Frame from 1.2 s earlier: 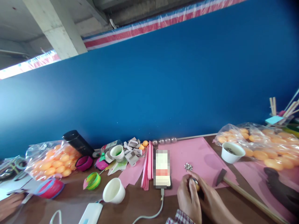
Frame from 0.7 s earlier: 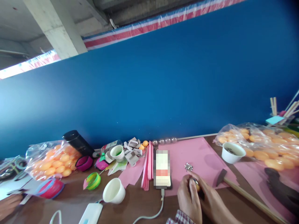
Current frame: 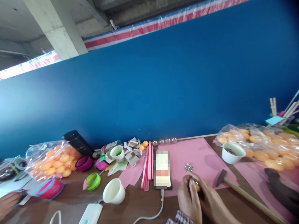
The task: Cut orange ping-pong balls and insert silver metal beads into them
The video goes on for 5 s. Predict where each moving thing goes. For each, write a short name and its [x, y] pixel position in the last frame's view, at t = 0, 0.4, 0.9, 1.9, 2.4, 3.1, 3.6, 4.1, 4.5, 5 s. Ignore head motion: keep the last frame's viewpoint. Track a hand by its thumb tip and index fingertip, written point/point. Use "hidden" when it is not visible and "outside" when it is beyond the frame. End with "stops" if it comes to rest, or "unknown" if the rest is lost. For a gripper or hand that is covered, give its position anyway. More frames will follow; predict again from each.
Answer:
left hand: [191, 181]/[194, 177] [191, 181]/[194, 177] [191, 181]/[194, 178] [192, 180]/[194, 177] [191, 180]/[193, 177] [191, 180]/[193, 177] [192, 180]/[192, 174] [194, 181]/[190, 172] [194, 183]/[188, 172] [190, 180]/[190, 174]
right hand: [194, 191]/[190, 174] [194, 191]/[190, 174] [194, 191]/[190, 174] [194, 191]/[190, 174] [194, 191]/[190, 174] [194, 191]/[190, 174] [195, 188]/[189, 170] [197, 184]/[192, 171] stops

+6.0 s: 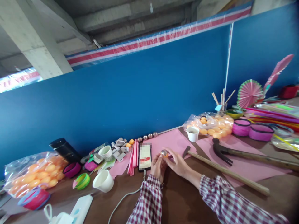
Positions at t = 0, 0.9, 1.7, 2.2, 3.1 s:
orange ping-pong ball with silver metal: [164, 154] [164, 155] [164, 155] [165, 156] [156, 157]
left hand: [162, 155]/[163, 152] [160, 154]/[163, 153] [162, 154]/[163, 154] [162, 155]/[163, 154] [153, 155]/[158, 153]
right hand: [166, 157]/[163, 147] [166, 158]/[163, 149] [166, 159]/[163, 149] [166, 160]/[162, 150] [173, 150]/[169, 147]

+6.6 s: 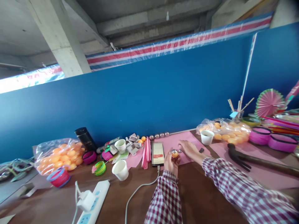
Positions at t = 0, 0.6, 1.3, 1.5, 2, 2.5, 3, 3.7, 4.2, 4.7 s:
left hand: [171, 152]/[171, 148] [174, 152]/[172, 150] [178, 153]/[175, 148] stops

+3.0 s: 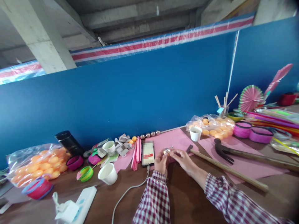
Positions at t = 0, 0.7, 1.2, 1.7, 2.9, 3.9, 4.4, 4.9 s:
small hammer with light wooden handle: [222, 166] [222, 166] [222, 166] [222, 166] [222, 166] [223, 167] [215, 162] [210, 154]
right hand: [171, 153]/[170, 156] [170, 154]/[170, 157] [171, 154]/[168, 149] [171, 154]/[168, 148] [171, 153]/[168, 149] [199, 154]/[193, 150] [193, 153]/[187, 150] [190, 151]/[184, 146]

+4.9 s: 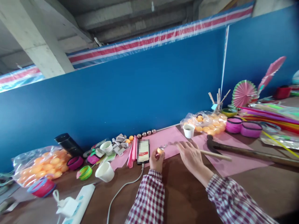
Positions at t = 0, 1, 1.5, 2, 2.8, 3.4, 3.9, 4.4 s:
left hand: [165, 152]/[161, 148] [168, 154]/[164, 148] [166, 152]/[166, 150] [167, 153]/[163, 148] stops

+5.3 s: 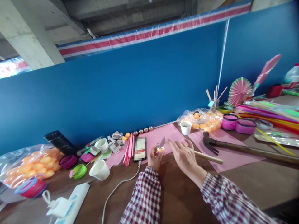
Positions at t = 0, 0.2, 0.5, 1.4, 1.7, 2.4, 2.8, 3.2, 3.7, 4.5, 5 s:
right hand: [174, 147]/[168, 139] [174, 148]/[168, 140] [175, 147]/[169, 138] [174, 147]/[168, 139] [174, 147]/[168, 139] [174, 148]/[168, 141] [173, 148]/[168, 142] [173, 148]/[167, 142] [173, 149]/[168, 142] [179, 144]/[175, 139] [177, 145]/[174, 143]

